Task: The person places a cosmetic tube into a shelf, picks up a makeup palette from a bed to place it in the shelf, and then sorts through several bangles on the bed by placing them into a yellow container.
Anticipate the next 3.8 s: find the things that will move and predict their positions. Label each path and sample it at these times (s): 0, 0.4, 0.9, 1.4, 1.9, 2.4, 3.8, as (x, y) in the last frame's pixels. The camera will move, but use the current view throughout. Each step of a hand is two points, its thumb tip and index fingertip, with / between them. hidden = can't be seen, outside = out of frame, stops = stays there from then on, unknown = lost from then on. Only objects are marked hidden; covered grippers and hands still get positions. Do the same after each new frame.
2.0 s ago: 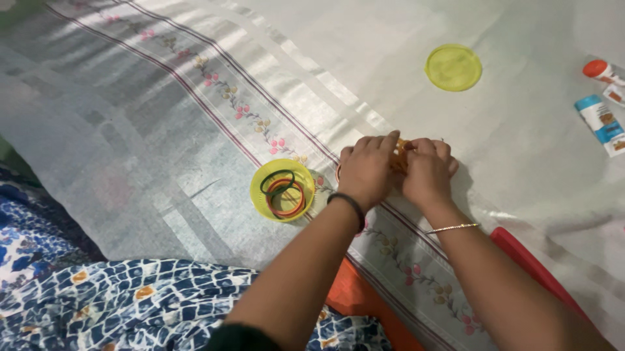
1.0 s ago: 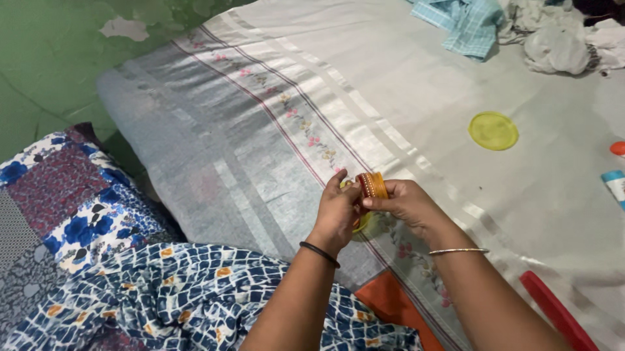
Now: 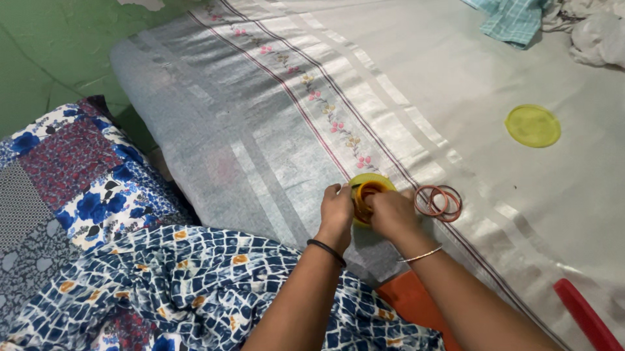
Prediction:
bunch of thin reddish-brown bangles: (438, 203) (438, 203) (427, 198) (429, 201) (396, 173) (385, 181) (367, 181)
left hand: (346, 184)/(342, 184) (351, 186)/(354, 186) (362, 184)/(356, 181) (366, 191)/(354, 180) (350, 194)/(348, 187) (350, 196)/(349, 185) (359, 200)/(354, 183)
right hand: (376, 213)/(368, 209) (377, 214)/(370, 209) (423, 213)/(430, 208) (435, 218)/(432, 213) (399, 184)/(402, 179) (386, 189)/(389, 188) (380, 180)/(369, 172)

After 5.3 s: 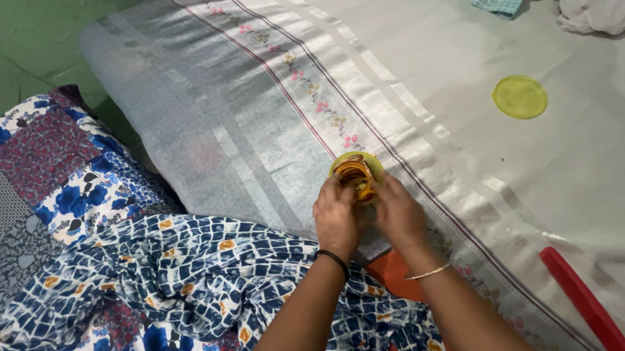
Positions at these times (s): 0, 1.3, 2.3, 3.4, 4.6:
round yellow plastic lid: (520, 97) (520, 97) (520, 97) (536, 79) (361, 152)
thin orange bangles: hidden (382, 163) hidden (329, 175) hidden
left hand: (357, 212)/(353, 189) (366, 157)/(364, 153) (375, 165)/(363, 143) (497, 128)/(488, 110) (394, 177)/(361, 122)
right hand: (383, 203)/(374, 181) (388, 155)/(395, 137) (384, 156)/(384, 146) (505, 125)/(506, 109) (382, 150)/(383, 132)

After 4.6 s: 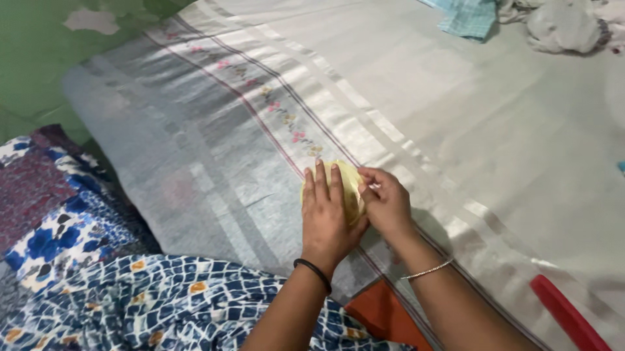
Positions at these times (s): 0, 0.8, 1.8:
round yellow plastic lid: (335, 192) (335, 206) (319, 223)
left hand: (368, 214)/(333, 164) (357, 232)/(319, 185) (333, 260)/(302, 223)
right hand: (359, 185)/(359, 168) (358, 200)/(359, 189) (352, 252)/(355, 228)

